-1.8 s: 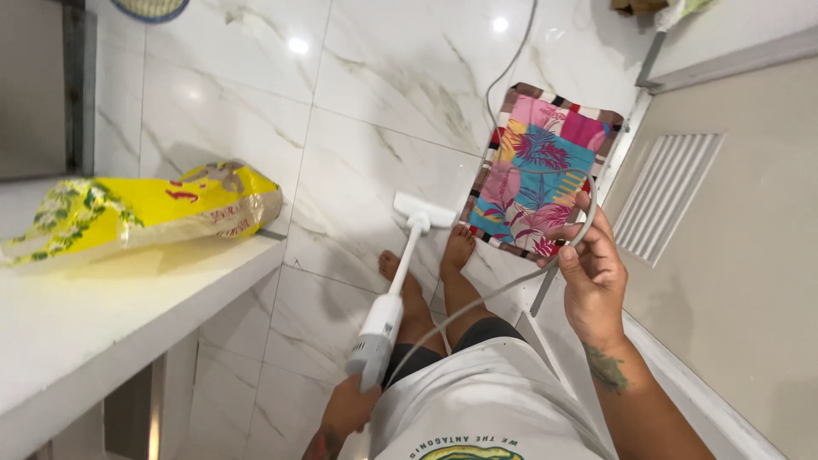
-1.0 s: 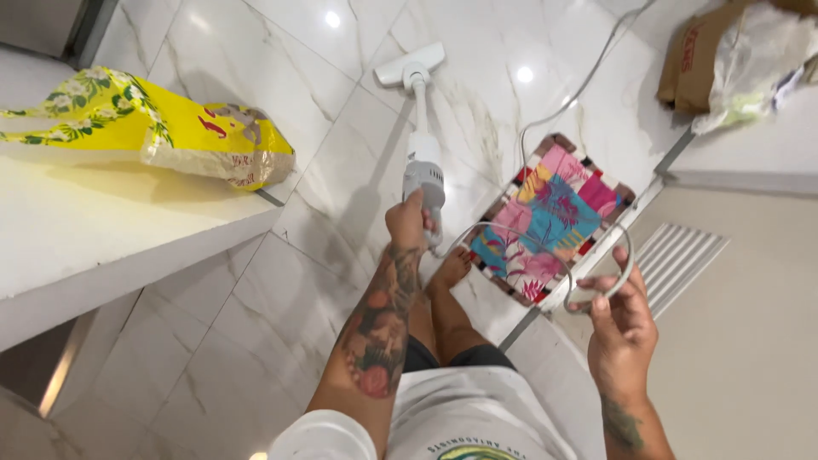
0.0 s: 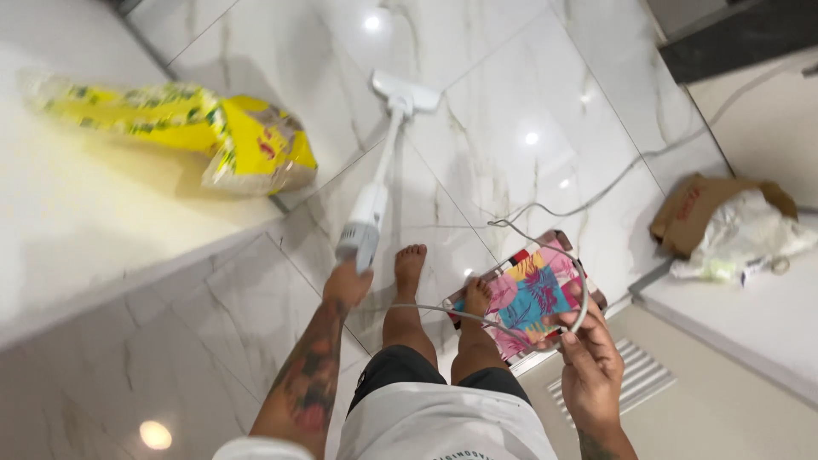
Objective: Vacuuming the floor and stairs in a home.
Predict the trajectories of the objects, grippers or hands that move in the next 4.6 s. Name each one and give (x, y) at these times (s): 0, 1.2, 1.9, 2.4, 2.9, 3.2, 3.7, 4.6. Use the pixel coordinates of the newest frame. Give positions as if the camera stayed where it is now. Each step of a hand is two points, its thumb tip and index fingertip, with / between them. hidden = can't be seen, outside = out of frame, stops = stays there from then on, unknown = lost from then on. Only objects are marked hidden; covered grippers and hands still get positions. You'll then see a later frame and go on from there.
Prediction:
white stick vacuum cleaner: (369, 207) (426, 400) (380, 327) (404, 398) (400, 311) (409, 309) (436, 370) (504, 368)
grey power cord: (583, 304) (541, 333) (522, 314) (557, 313) (668, 317) (724, 398) outside outside
left hand: (370, 269)/(364, 269) outside (413, 378)/(418, 387) outside (414, 380)/(395, 373) (404, 382)/(387, 372) (390, 430)/(378, 414) (471, 421)/(456, 409)
right hand: (569, 334)/(561, 315) (545, 360)/(530, 349) (524, 340)/(511, 330) (560, 338)/(544, 328) (657, 343)/(646, 324) (696, 410)/(695, 394) outside outside

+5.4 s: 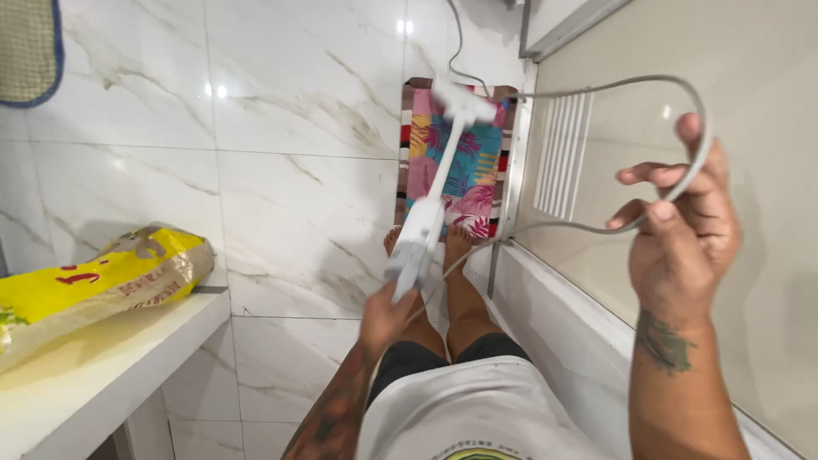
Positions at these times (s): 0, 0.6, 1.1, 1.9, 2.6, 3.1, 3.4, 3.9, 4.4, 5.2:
white stick vacuum cleaner: (423, 220) (438, 260) (451, 242) (444, 154) (387, 197) (347, 275) (367, 280) (455, 230) (508, 155) (505, 96)
grey power cord: (695, 165) (694, 163) (711, 155) (744, 137) (674, 40) outside outside outside (111, 168) (350, 178)
left hand: (411, 289)/(410, 286) (434, 332)/(428, 332) (446, 310)/(441, 310) (413, 207)/(404, 207) (365, 266)/(353, 272) (368, 336)/(374, 339) (428, 309)/(441, 314) (518, 211)/(527, 195) (568, 82)/(570, 66) (535, 7)/(531, 2)
right hand: (657, 195)/(651, 178) (663, 191)/(657, 176) (682, 184)/(673, 169) (723, 158)/(720, 131) (663, 77)/(646, 50) outside outside outside (140, 152)/(130, 171) (352, 155)/(365, 175)

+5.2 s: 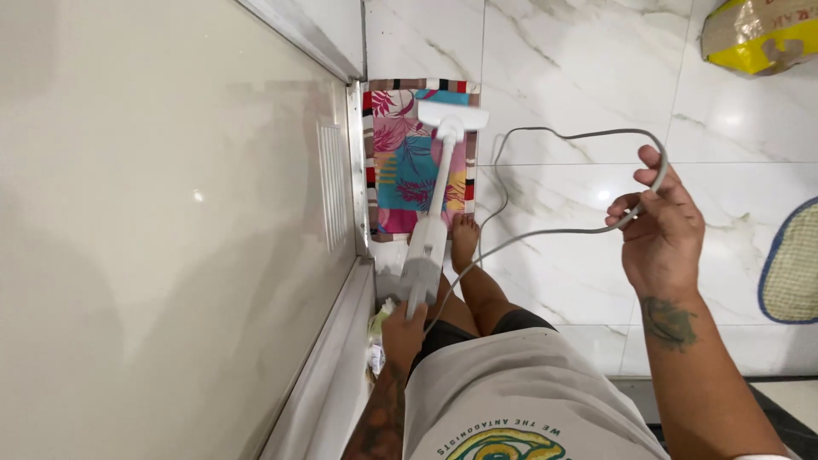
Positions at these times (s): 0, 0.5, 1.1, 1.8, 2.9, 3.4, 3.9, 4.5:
white stick vacuum cleaner: (428, 236) (431, 213) (401, 305) (388, 241) (408, 173) (425, 107) (505, 28) (439, 61)
grey power cord: (660, 176) (649, 184) (522, 208) (529, 192) (633, 164) (749, 199) (728, 192) (741, 122)
left hand: (424, 306)/(423, 307) (420, 297)/(420, 296) (411, 384)/(408, 379) (406, 315)/(393, 312) (413, 234)/(407, 234) (407, 176)/(393, 169) (470, 90)/(463, 81) (395, 99)/(390, 111)
right hand: (651, 198)/(643, 181) (639, 203)/(630, 183) (521, 221)/(506, 211) (529, 209)/(513, 195) (626, 185)/(613, 169) (754, 191)/(741, 184) (740, 184)/(730, 172) (745, 124)/(729, 115)

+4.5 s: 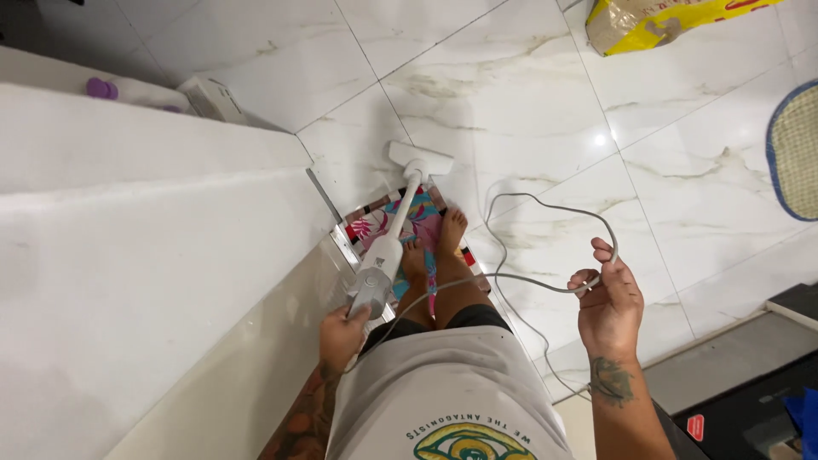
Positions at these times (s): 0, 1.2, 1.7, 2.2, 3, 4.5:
white stick vacuum cleaner: (383, 254) (396, 182) (299, 90) (305, 118) (290, 77) outside
grey power cord: (611, 261) (614, 106) (543, 87) (481, 40) (472, 6) outside
left hand: (367, 306)/(368, 310) (386, 236)/(397, 244) (305, 134)/(318, 142) (319, 162)/(336, 165) (318, 111)/(334, 128) outside/(154, 2)
right hand: (615, 261)/(600, 257) (616, 106)/(602, 109) (539, 95)/(530, 91) (482, 49)/(475, 39) outside outside

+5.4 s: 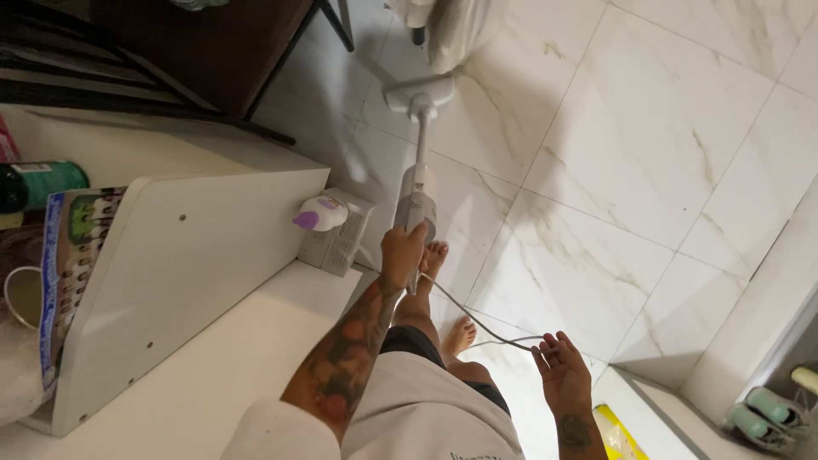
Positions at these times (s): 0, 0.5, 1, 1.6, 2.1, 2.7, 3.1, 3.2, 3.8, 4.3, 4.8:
white stick vacuum cleaner: (417, 183) (414, 147) (443, 261) (484, 345) (469, 375) (554, 386) (551, 424) (564, 425) (551, 391) (521, 376) (658, 400)
grey power cord: (542, 346) (533, 345) (536, 373) (549, 451) (534, 442) outside outside outside outside (542, 448) outside
left hand: (424, 224)/(424, 243) (423, 188)/(423, 200) (441, 310)/(433, 315) (465, 391)/(449, 387) (439, 428)/(423, 413) (504, 418)/(507, 401) (507, 451)/(499, 432) (523, 451)/(515, 430) (520, 410)/(498, 387) (488, 398)/(468, 386) (620, 407)/(613, 386)
right hand: (563, 345)/(558, 334) (556, 343)/(549, 332) (554, 372)/(549, 358) (562, 455)/(558, 438) (550, 443)/(544, 425) outside/(539, 454) outside outside outside (551, 450)/(549, 435) outside

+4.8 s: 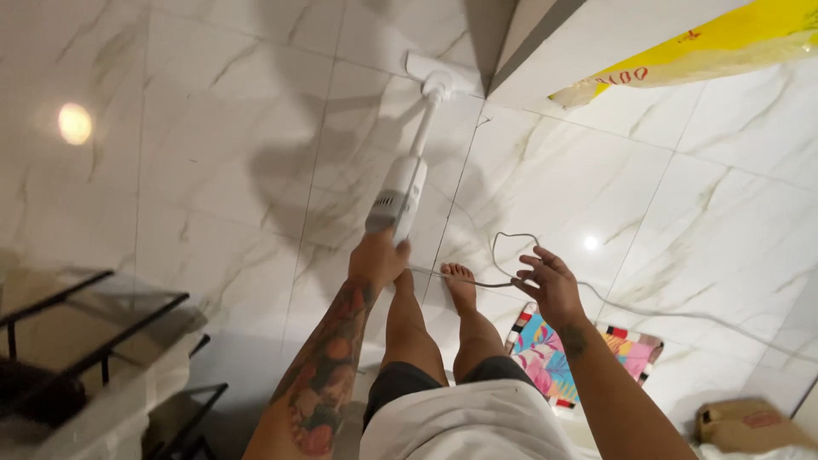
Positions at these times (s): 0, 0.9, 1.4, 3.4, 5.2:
white stick vacuum cleaner: (406, 176) (344, 219) hidden (309, 265) (271, 206)
grey power cord: (534, 267) (434, 231) (392, 234) (390, 223) (388, 198)
left hand: (407, 238)/(394, 235) (322, 292)/(320, 288) unknown
right hand: (534, 260)/(533, 248) (431, 221)/(434, 212) (386, 225)/(390, 218) (386, 208)/(390, 203) (391, 178)/(390, 175)

